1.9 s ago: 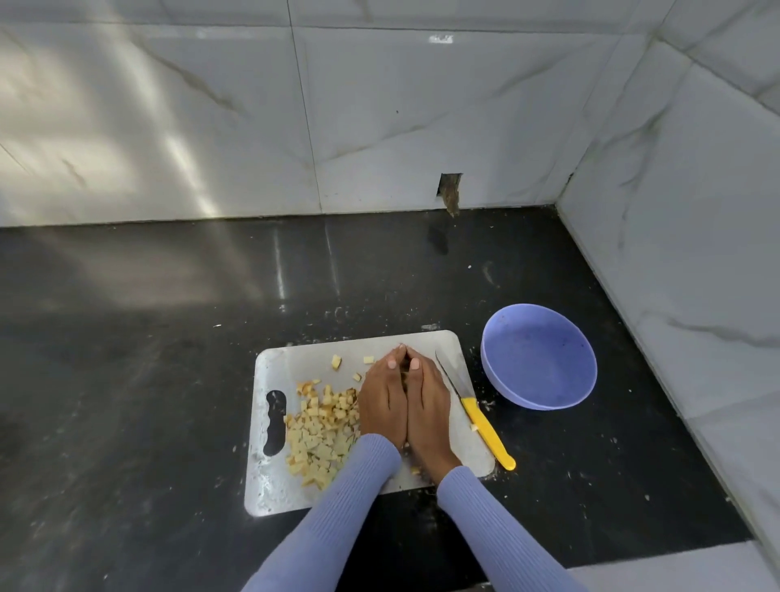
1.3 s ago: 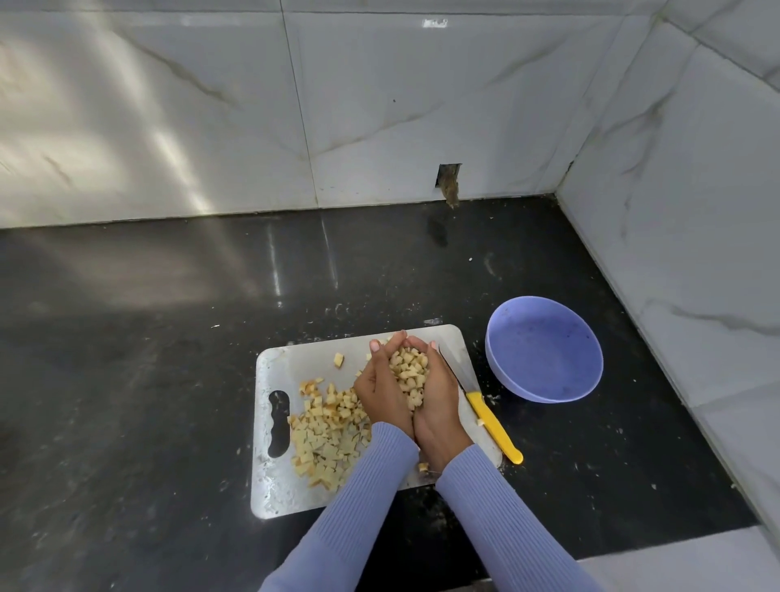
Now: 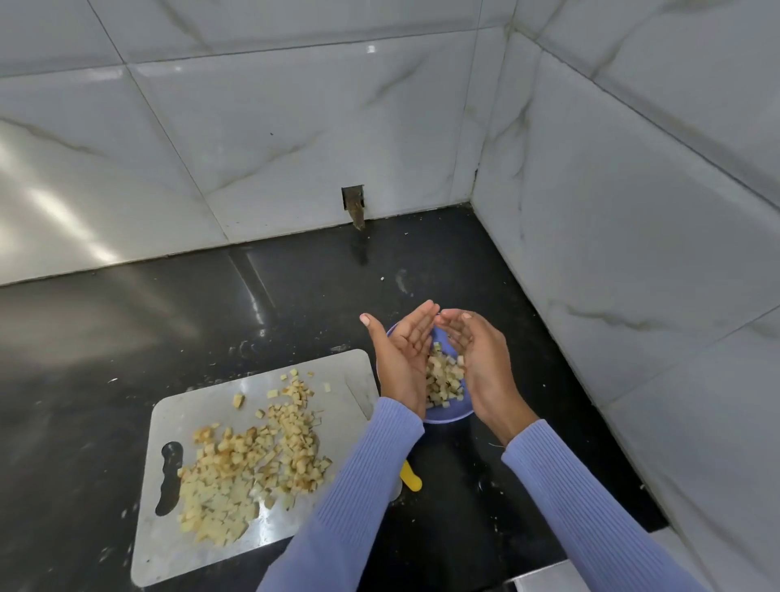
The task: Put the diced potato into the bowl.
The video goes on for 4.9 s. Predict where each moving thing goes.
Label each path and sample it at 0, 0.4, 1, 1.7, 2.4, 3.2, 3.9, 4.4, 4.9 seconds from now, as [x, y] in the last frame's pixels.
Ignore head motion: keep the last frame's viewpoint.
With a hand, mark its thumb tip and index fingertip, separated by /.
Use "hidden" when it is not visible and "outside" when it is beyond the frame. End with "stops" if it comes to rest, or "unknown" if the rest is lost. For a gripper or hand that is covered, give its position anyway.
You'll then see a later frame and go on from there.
handful of diced potato: hidden hidden hidden [283, 442] [288, 436] [299, 433] [299, 420] [329, 401] [435, 347]
left hand: [369, 312]/[438, 305] [409, 324]/[429, 317] [397, 333]/[415, 322] [207, 462]/[206, 434] [251, 403]/[259, 381] [253, 405]/[269, 384] [254, 403]/[288, 383] [277, 367]/[318, 363] [365, 310]/[432, 297]
right hand: [460, 321]/[437, 321] [443, 327]/[452, 310] [430, 355]/[424, 348] [309, 518]/[336, 454] [294, 394]/[275, 382] [316, 396]/[309, 380] [303, 398]/[284, 396] [339, 364]/[310, 365] [460, 301]/[430, 310]

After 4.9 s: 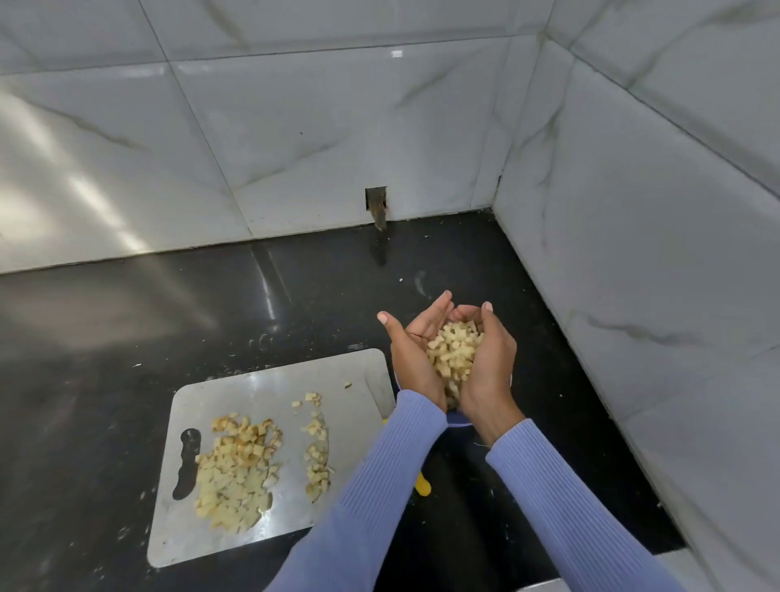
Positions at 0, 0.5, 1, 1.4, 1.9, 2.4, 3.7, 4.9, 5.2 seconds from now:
handful of diced potato: [236, 472] [236, 472] [236, 472] [236, 472] [236, 472] [236, 472] [236, 472] [239, 484] [252, 466]
left hand: [387, 309]/[454, 300] [369, 315]/[435, 295] [387, 289]/[425, 283] [489, 369]/[484, 359] [458, 352]/[455, 344] [452, 348]/[456, 347] [316, 407]/[321, 403] [205, 482]/[209, 443] [223, 469]/[235, 442]
right hand: [482, 306]/[451, 313] [441, 340]/[429, 350] [455, 328]/[449, 323] [520, 292]/[479, 302] [516, 308]/[472, 307] [488, 347]/[482, 332] [347, 461]/[356, 447] [247, 443]/[244, 441] [292, 430]/[293, 428]

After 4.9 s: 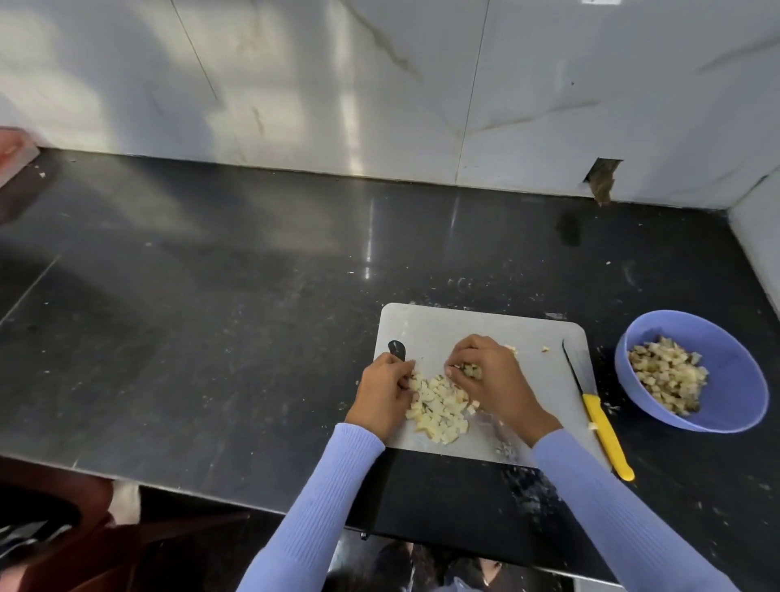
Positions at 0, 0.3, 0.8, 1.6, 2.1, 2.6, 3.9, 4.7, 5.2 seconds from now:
handful of diced potato: [441, 403] [465, 392] [461, 393] [478, 376] [477, 380] [490, 380] [683, 349] hidden hidden
left hand: [408, 390]/[413, 359] [429, 386]/[441, 366] [414, 423]/[419, 388] [419, 377]/[433, 371] [430, 365]/[438, 350] [480, 363]/[457, 339] [643, 291]/[710, 306] [645, 282]/[721, 282] [629, 268]/[691, 265]
right hand: [448, 371]/[445, 368] [500, 373]/[509, 372] [457, 416]/[454, 409] [428, 451]/[425, 442] [479, 443]/[479, 439] [511, 356]/[510, 335] [741, 315]/[722, 311] [704, 335]/[693, 327] [708, 349]/[714, 342]

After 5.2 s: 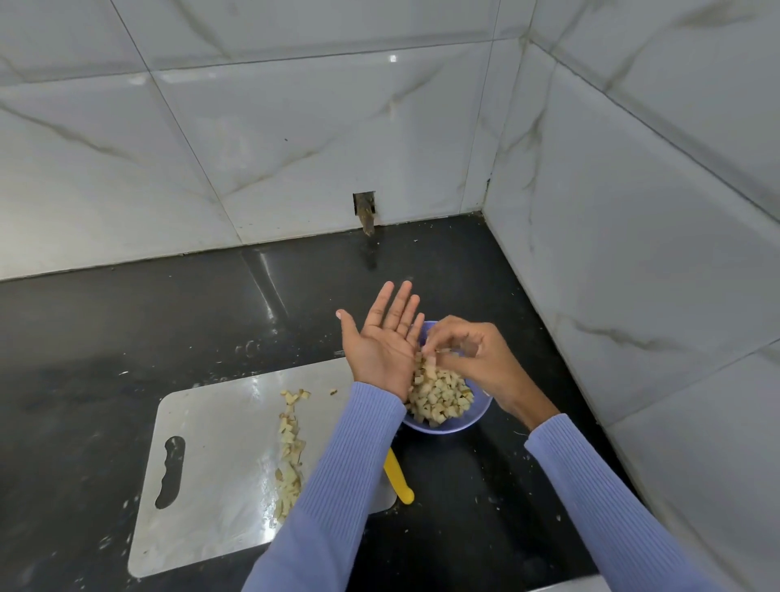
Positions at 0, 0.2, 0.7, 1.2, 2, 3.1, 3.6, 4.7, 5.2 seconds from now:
small bunch of diced potato: [289, 454] [289, 454] [289, 454] [289, 454] [289, 454] [285, 433] [286, 430] [274, 453] [286, 435]
left hand: [349, 302]/[401, 284] [440, 331]/[443, 324] [419, 352]/[428, 340] [441, 358]/[443, 348] [426, 366]/[423, 364] [276, 477]/[270, 472] [226, 456]/[231, 448] [223, 434]/[240, 421] [253, 441]/[241, 426]
right hand: [430, 356]/[425, 351] [471, 309]/[469, 306] [508, 309]/[462, 308] [487, 306]/[454, 347] [440, 376]/[433, 361] [298, 444]/[300, 422] [302, 409]/[298, 384] [240, 480]/[272, 402] [292, 454]/[277, 431]

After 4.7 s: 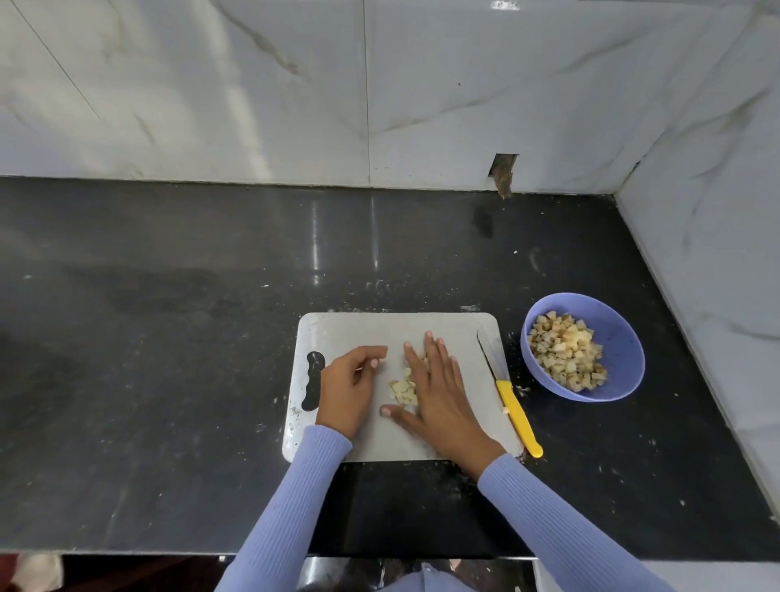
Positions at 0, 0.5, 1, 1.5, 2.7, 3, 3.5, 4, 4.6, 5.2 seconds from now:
small bunch of diced potato: [406, 386] [412, 373] [445, 372] [551, 336] hidden hidden hidden hidden hidden hidden
pinch of diced potato: hidden hidden hidden [479, 392] [479, 392] [479, 392] [447, 388] [431, 370] [439, 374] [520, 358]
left hand: [368, 358]/[384, 350] [386, 371]/[375, 355] [370, 361]/[374, 350] [381, 358]/[384, 356] [565, 336]/[585, 325] [459, 337]/[471, 333] [399, 393]/[400, 360] [383, 367]/[395, 356] [414, 397]/[408, 358] [418, 371]/[422, 373]
right hand: [384, 402]/[409, 340] [423, 390]/[410, 367] [432, 366]/[430, 361] [553, 323]/[542, 323] [607, 346]/[595, 337] [493, 374]/[479, 354] [451, 400]/[452, 374] [415, 397]/[440, 346] [447, 384]/[434, 365] [496, 339]/[489, 331]

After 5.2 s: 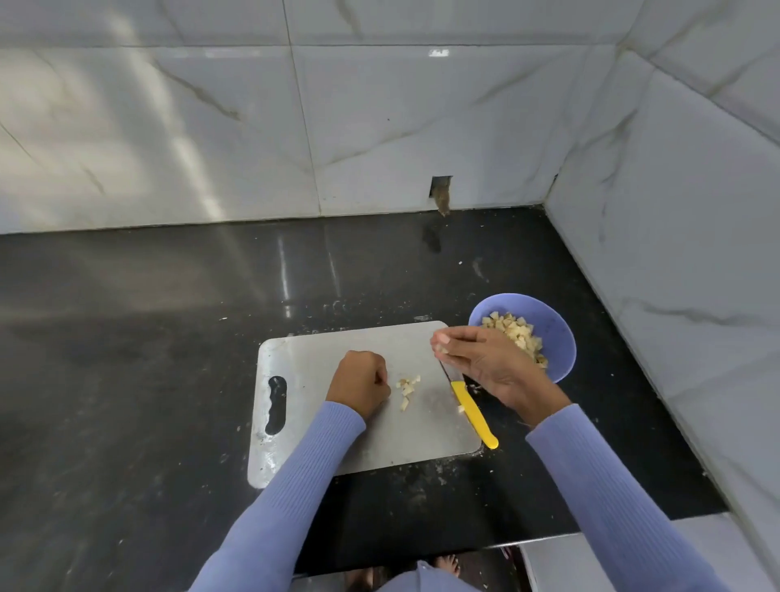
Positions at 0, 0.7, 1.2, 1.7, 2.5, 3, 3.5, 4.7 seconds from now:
few diced potato bits: [407, 389] [407, 389] hidden hidden [400, 380] [497, 324] hidden hidden
left hand: [378, 382]/[382, 383] [483, 318]/[487, 311] [521, 342]/[528, 325] [374, 360]/[385, 352] [368, 361]/[374, 357] [437, 328]/[435, 333] [517, 329]/[517, 327] [391, 374]/[399, 375]
right hand: [440, 340]/[434, 334] [537, 326]/[527, 321] [552, 334]/[540, 327] [395, 416]/[405, 359] [414, 371]/[394, 372] [501, 316]/[490, 317] [545, 329]/[539, 321] [420, 385]/[417, 382]

